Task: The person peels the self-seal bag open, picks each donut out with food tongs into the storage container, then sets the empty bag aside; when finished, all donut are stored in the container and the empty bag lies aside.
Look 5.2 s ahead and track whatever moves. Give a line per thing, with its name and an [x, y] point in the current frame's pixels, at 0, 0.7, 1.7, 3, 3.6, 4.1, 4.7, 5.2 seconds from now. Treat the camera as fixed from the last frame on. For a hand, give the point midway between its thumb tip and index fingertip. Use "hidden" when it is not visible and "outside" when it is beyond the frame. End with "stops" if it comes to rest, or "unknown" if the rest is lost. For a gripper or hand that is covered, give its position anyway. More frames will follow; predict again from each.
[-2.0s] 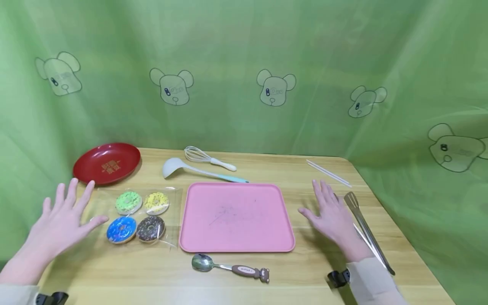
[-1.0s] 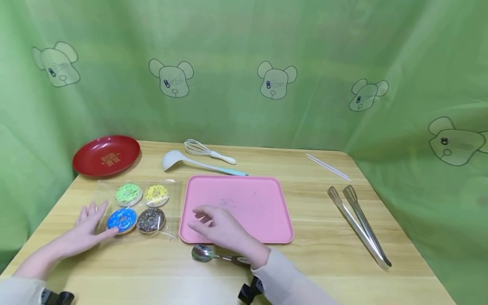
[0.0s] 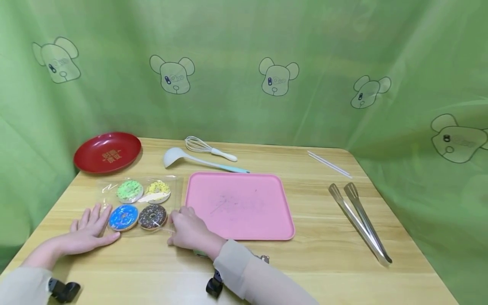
right hand: [182, 232] [186, 226] [194, 221] [201, 214] [187, 205] [189, 202] [197, 202] [198, 201]

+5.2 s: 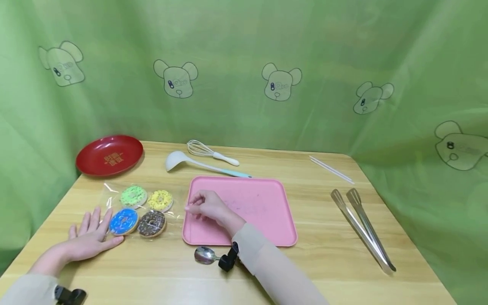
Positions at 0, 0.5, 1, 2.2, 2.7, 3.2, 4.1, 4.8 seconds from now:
right hand: [200, 205] [191, 195] [197, 196] [204, 200] [220, 192] [279, 197] [366, 233] [394, 233]

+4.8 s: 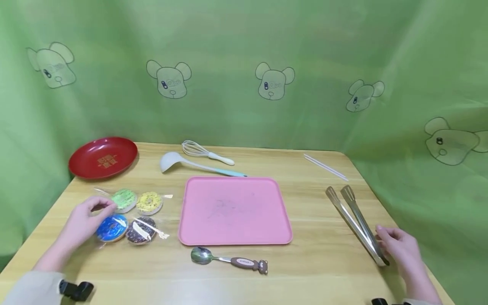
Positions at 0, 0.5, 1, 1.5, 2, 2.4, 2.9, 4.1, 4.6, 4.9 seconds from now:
metal food tongs: [358, 225] [358, 225] [356, 223] [346, 210] [299, 206] [252, 206] [221, 213] [196, 212] [197, 218] [192, 220]
right hand: [385, 227] [379, 220] [366, 219] [358, 214] [311, 209] [267, 209] [236, 213] [215, 213] [216, 219] [212, 221]

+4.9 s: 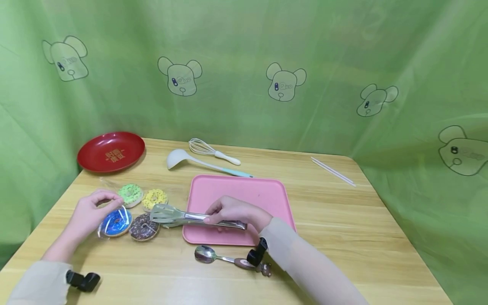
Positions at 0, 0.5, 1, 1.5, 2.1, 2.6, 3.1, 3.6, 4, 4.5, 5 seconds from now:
metal food tongs: [197, 219] [190, 220] [198, 216] [220, 217] [268, 211] [295, 214] [299, 214] [304, 206] [268, 209] [226, 214] [212, 215]
chocolate sprinkled donut: [144, 227] [142, 229] [148, 218] [174, 214] [226, 196] [255, 195] stops
right hand: [217, 221] [211, 222] [218, 217] [240, 218] [285, 214] [310, 216] [314, 216] [320, 210] [286, 214] [246, 217] [229, 216]

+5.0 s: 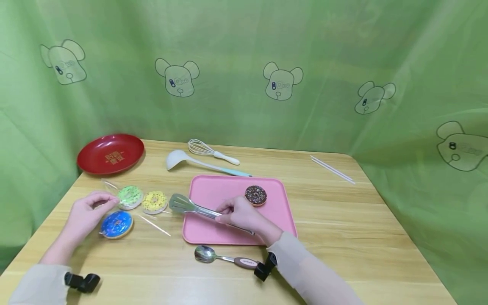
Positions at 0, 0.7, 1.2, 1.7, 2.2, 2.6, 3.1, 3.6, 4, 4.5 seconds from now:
metal food tongs: [211, 214] [198, 211] [193, 210] [188, 211] [189, 216] [203, 222] [234, 226] [273, 232] [296, 242] [306, 243]
yellow sprinkled donut: [155, 202] [155, 202] [155, 202] [146, 201] [140, 205] [156, 211] [187, 212] [226, 215] [247, 219] [250, 224]
right hand: [228, 216] [217, 213] [212, 213] [206, 214] [210, 218] [225, 224] [254, 228] [291, 236] [314, 244] [324, 244]

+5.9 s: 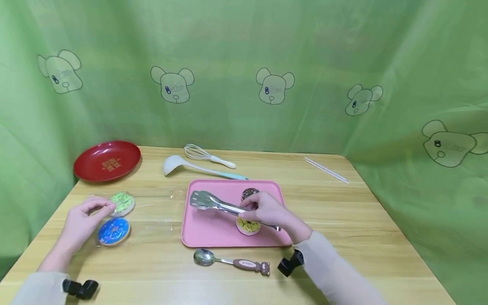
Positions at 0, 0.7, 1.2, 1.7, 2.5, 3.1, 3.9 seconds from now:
metal food tongs: [234, 210] [200, 210] [183, 218] [173, 223] [165, 230] [167, 231] [178, 227]
right hand: [252, 212] [218, 213] [203, 219] [194, 224] [186, 229] [188, 229] [198, 226]

